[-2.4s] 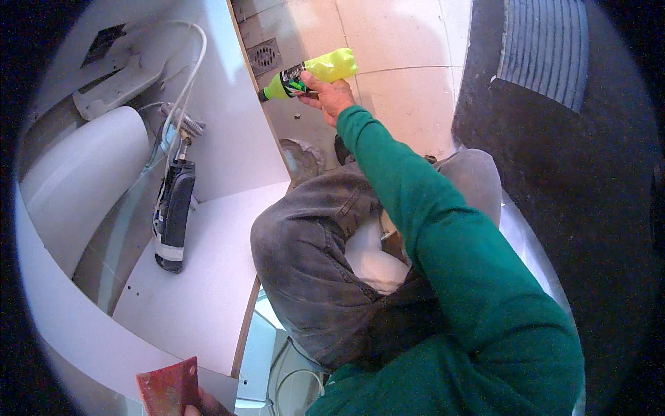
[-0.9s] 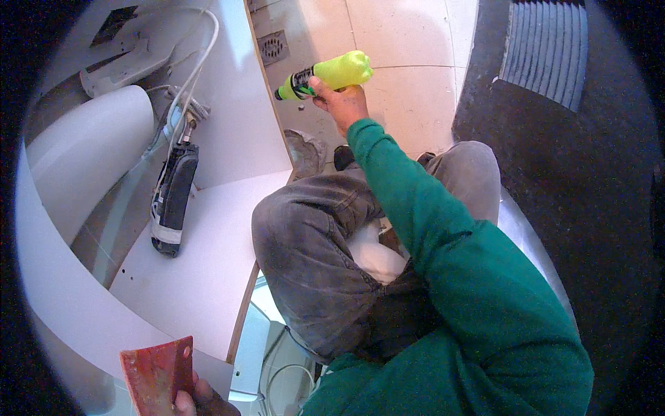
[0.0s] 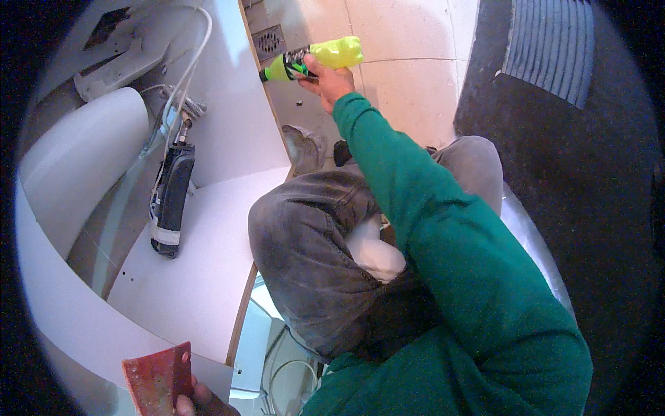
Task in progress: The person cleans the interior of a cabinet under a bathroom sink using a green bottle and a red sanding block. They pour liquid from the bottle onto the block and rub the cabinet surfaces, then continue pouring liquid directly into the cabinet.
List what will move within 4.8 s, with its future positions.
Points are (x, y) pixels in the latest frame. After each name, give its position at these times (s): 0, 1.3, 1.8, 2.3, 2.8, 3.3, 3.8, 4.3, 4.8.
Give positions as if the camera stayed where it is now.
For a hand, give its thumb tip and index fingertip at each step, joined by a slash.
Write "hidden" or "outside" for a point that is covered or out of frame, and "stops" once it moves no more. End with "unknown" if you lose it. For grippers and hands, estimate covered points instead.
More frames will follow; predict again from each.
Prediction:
green plastic bottle: (312, 59) (327, 112) (330, 102) (329, 119) (322, 104) (324, 113) (326, 123) (330, 140) (333, 150)
flat red sanding block: (159, 380) (149, 377) (152, 380) (151, 381) (148, 381) (143, 380) (142, 381) (144, 379) (153, 377)
left hand: (178, 389)/(179, 375) (174, 387)/(170, 371) (187, 391)/(163, 373) (188, 379)/(166, 367) (183, 383)/(167, 372) (182, 388)/(173, 378) (164, 392)/(170, 373) (166, 390)/(174, 375) (187, 384)/(170, 369)
right hand: (308, 61)/(309, 61) (321, 115)/(323, 112) (314, 112)/(322, 104) (319, 124)/(322, 120) (319, 104)/(320, 104) (322, 112)/(322, 112) (322, 117)/(322, 118) (328, 139)/(328, 138) (331, 149)/(331, 150)

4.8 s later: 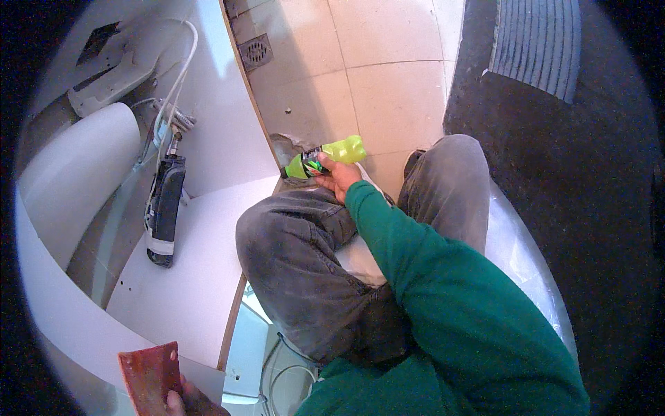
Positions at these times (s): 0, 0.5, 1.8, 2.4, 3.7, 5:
green plastic bottle: (323, 157) (319, 150) (293, 66) (299, 56) (278, 2) (279, 21)
flat red sanding block: (151, 381) (148, 383) (176, 383) (168, 380) (178, 384) (185, 376)
left hand: (183, 387)/(167, 373) (162, 397)/(163, 376) (191, 392)/(195, 386) (183, 397)/(187, 390) (192, 393)/(200, 393) (202, 385)/(198, 372)
right hand: (321, 156)/(321, 157) (317, 146)/(316, 145) (289, 61)/(292, 61) (282, 60)/(295, 55) outside/(277, 4) (277, 19)/(279, 21)

